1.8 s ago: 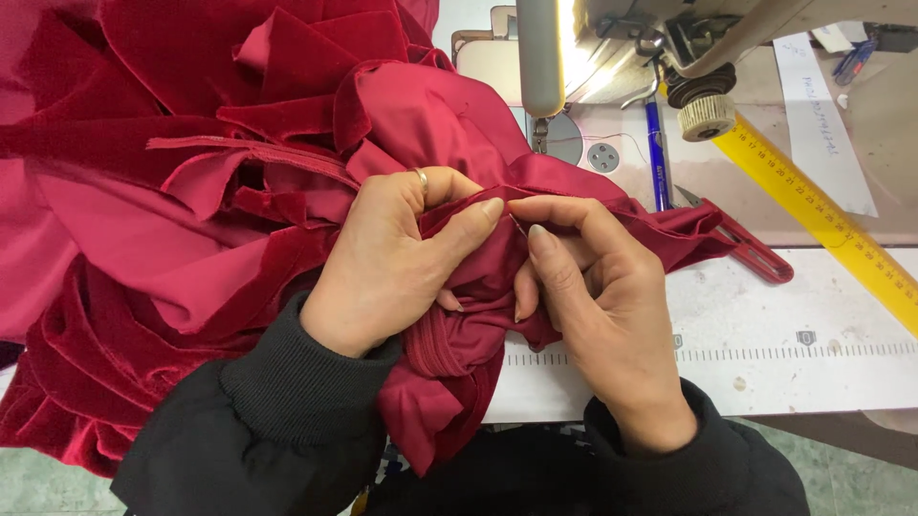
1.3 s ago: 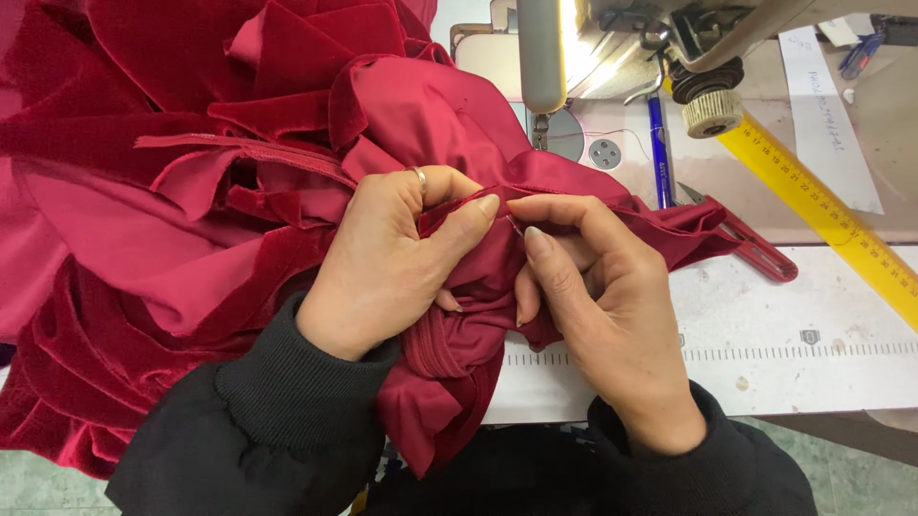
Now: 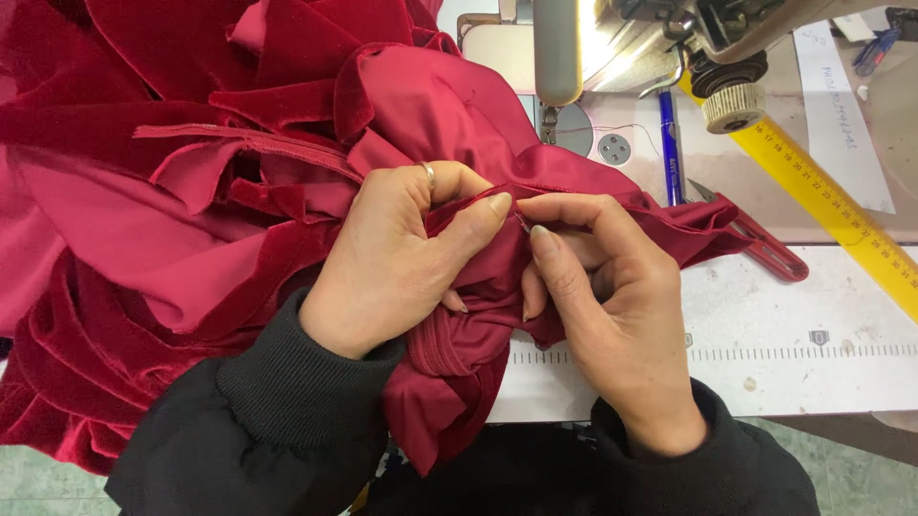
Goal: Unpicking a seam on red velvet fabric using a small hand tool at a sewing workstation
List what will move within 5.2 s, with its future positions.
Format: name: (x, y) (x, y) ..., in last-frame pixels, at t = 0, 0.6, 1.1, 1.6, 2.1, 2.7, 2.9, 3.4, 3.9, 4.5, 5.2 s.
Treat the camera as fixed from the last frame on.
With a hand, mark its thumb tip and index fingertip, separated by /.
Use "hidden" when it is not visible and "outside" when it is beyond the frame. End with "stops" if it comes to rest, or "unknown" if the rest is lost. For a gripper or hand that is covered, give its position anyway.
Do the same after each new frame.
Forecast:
blue-handled seam ripper: (528, 229) (518, 224) (556, 226) (535, 234) (532, 237) (523, 230) (529, 229) (558, 271) (535, 229) (576, 219) (535, 232)
left hand: (506, 200)/(514, 225) (506, 206)/(525, 230) (500, 204)/(502, 238) (504, 203)/(512, 231) (507, 207)/(508, 233) (508, 205)/(514, 236) (508, 206)/(521, 237) (512, 208)/(476, 262) (516, 241)/(517, 245) (508, 219)/(502, 236) (500, 194)/(501, 222)
right hand: (534, 238)/(520, 213) (526, 226)/(526, 211) (566, 229)/(538, 208) (546, 238)/(520, 210) (543, 242)/(517, 214) (532, 239)/(526, 217) (542, 227)/(526, 214) (558, 226)/(533, 217) (545, 229)/(526, 217) (580, 219)/(548, 220) (549, 233)/(523, 199)

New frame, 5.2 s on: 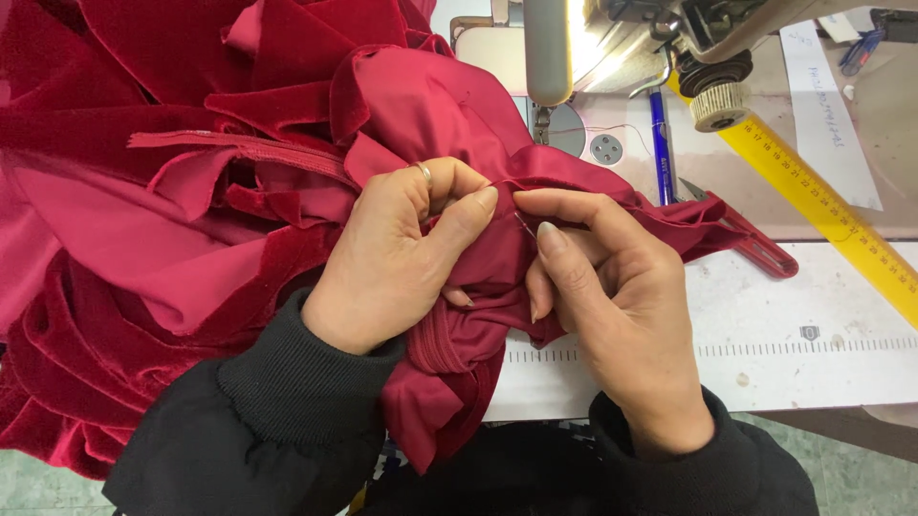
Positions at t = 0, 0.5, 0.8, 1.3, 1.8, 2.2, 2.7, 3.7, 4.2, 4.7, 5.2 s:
blue-handled seam ripper: (529, 231) (574, 244) (630, 228) (598, 248) (639, 228) (566, 212) (532, 237) (556, 261) (559, 262) (554, 261) (550, 259)
left hand: (494, 194)/(496, 222) (495, 199)/(495, 230) (490, 201)/(480, 232) (495, 194)/(492, 233) (497, 188)/(490, 231) (519, 204)/(511, 231) (510, 191)/(511, 226) (503, 198)/(504, 222) stops
right hand: (543, 231)/(517, 199) (520, 223)/(525, 205) (588, 198)/(588, 214) (529, 230)/(540, 209) (594, 197)/(597, 211) (583, 220)/(531, 204) (537, 247)/(518, 211) (524, 248)/(516, 209) (528, 247)/(513, 213) (521, 243)/(514, 214) (521, 243)/(517, 214)

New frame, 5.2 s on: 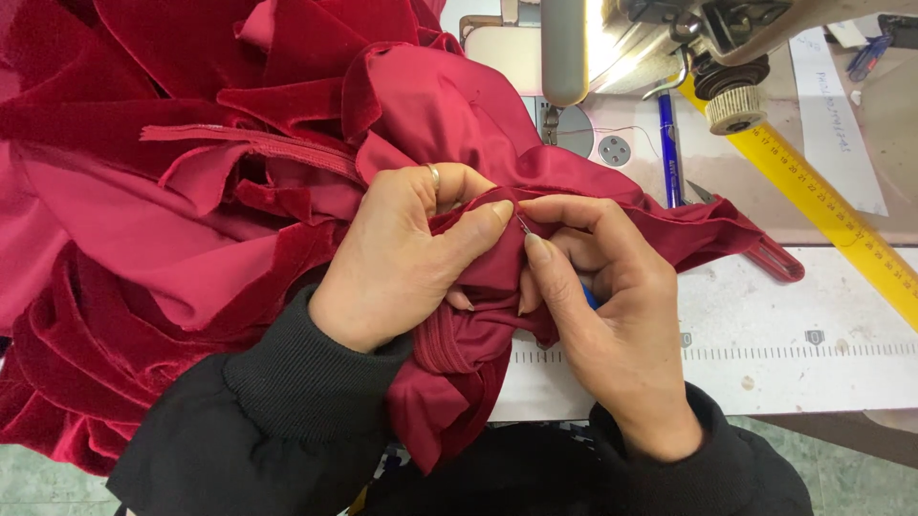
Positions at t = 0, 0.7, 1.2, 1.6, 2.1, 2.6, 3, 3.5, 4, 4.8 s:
blue-handled seam ripper: (558, 261) (566, 261) (533, 237) (533, 237) (528, 231) (592, 255) (543, 240) (572, 198) (540, 230) (537, 230)
right hand: (529, 244)/(526, 215) (533, 245)/(523, 220) (535, 245)/(520, 219) (532, 242)/(521, 221) (528, 240)/(529, 218) (530, 235)/(542, 225) (523, 222)/(531, 226) (572, 220)/(552, 221) (551, 237)/(526, 216) (546, 240)/(526, 224)

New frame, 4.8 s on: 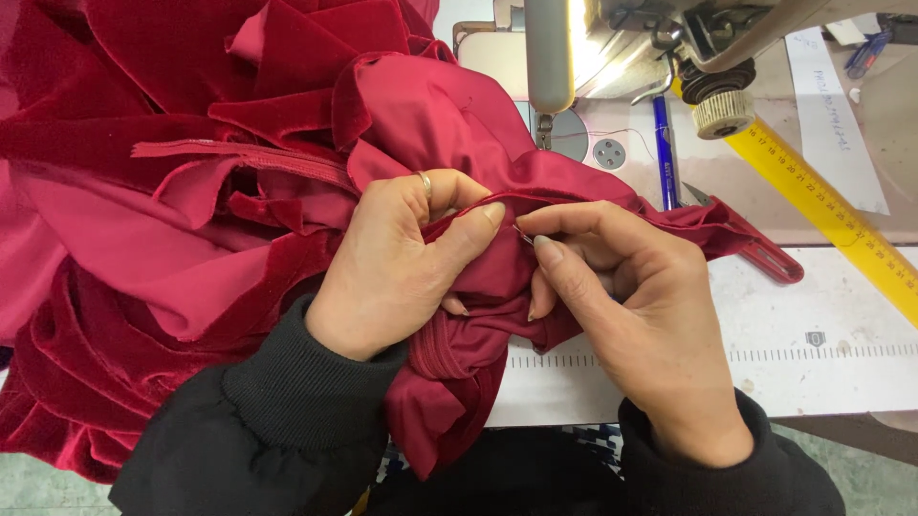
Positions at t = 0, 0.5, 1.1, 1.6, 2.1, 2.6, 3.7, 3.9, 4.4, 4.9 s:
blue-handled seam ripper: (529, 239) (527, 235) (526, 237) (526, 237) (577, 257) (654, 229) (603, 225) (590, 216) (516, 238) (520, 238)
left hand: (500, 208)/(502, 230) (497, 209)/(504, 228) (497, 209)/(504, 229) (498, 208)/(504, 228) (503, 215)/(505, 239) (502, 218)/(485, 248) (493, 202)/(481, 237) (493, 194)/(477, 232) (484, 193)/(487, 230) (487, 202)/(492, 230)
right hand: (538, 250)/(518, 233) (535, 243)/(522, 229) (534, 246)/(523, 228) (534, 246)/(523, 228) (530, 238)/(530, 234) (608, 198)/(612, 213) (560, 199)/(572, 170) (575, 226)/(550, 205) (528, 243)/(507, 223) (531, 241)/(511, 222)

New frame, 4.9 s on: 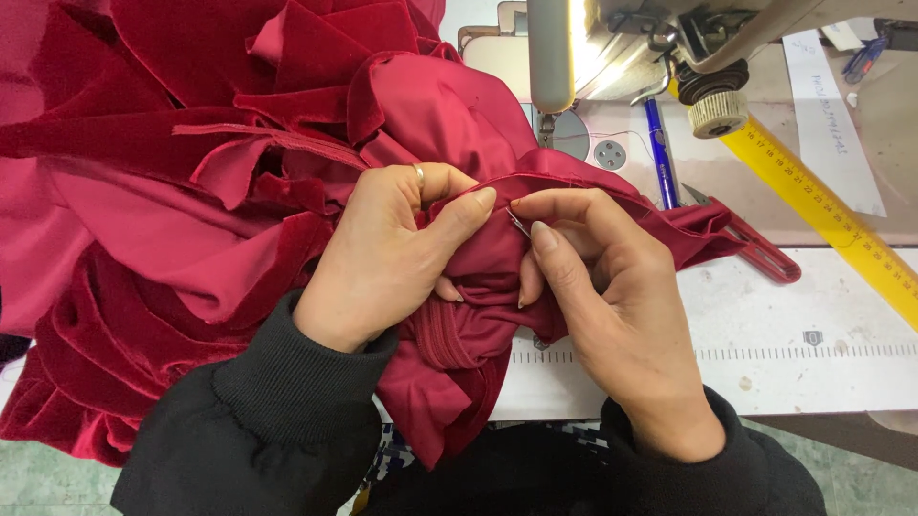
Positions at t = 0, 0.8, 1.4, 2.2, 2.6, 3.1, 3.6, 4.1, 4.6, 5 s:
blue-handled seam ripper: (524, 229) (517, 227) (510, 223) (528, 222) (523, 228) (519, 225) (512, 218) (589, 248) (589, 252) (596, 222)
left hand: (492, 196)/(497, 223) (496, 199)/(492, 232) (493, 199)/(496, 231) (493, 200)/(498, 237) (491, 201)/(501, 233) (494, 200)/(505, 229) (494, 201)/(503, 238) (493, 205)/(497, 246) (496, 196)/(470, 252) (488, 214)/(468, 231)
right hand: (534, 232)/(515, 214) (530, 235)/(516, 217) (521, 233)/(518, 216) (543, 223)/(517, 209) (533, 232)/(517, 215) (529, 228)/(514, 212) (522, 221)/(513, 209) (515, 235)/(529, 206) (525, 233)/(536, 212) (541, 205)/(552, 212)

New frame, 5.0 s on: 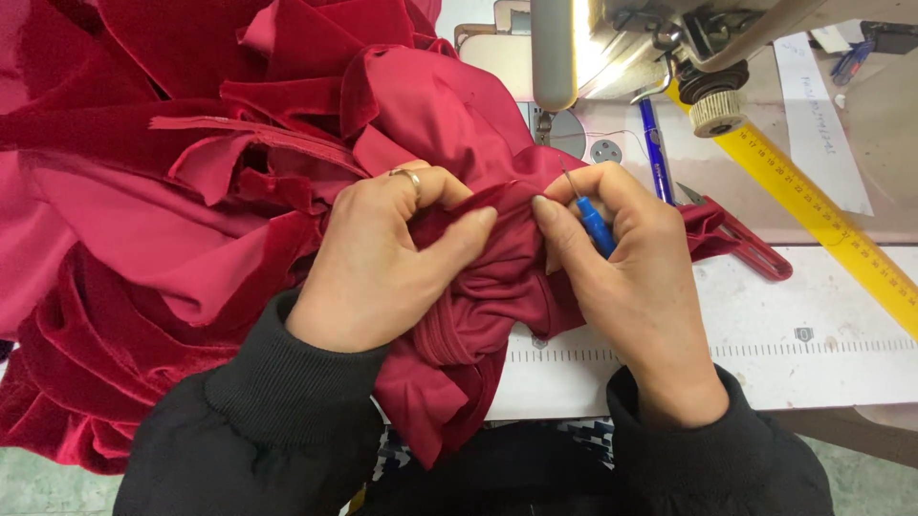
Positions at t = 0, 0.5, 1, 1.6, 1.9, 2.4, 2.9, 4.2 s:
blue-handled seam ripper: (592, 222) (512, 224) (499, 227) (493, 225) (492, 223) (507, 203) (507, 222) (520, 236)
left hand: (485, 215)/(465, 231) (467, 191)/(471, 223) (468, 195)/(471, 228) (472, 197)/(466, 239) (474, 197)/(471, 239) (475, 200)/(478, 233) (471, 200)/(480, 226) (481, 204)/(482, 233)
right hand: (537, 205)/(549, 212) (527, 231)/(506, 217) (510, 235)/(502, 222) (503, 234)/(500, 209) (500, 229)/(495, 206) (518, 199)/(507, 204) (517, 224)/(499, 203) (527, 205)/(507, 200)

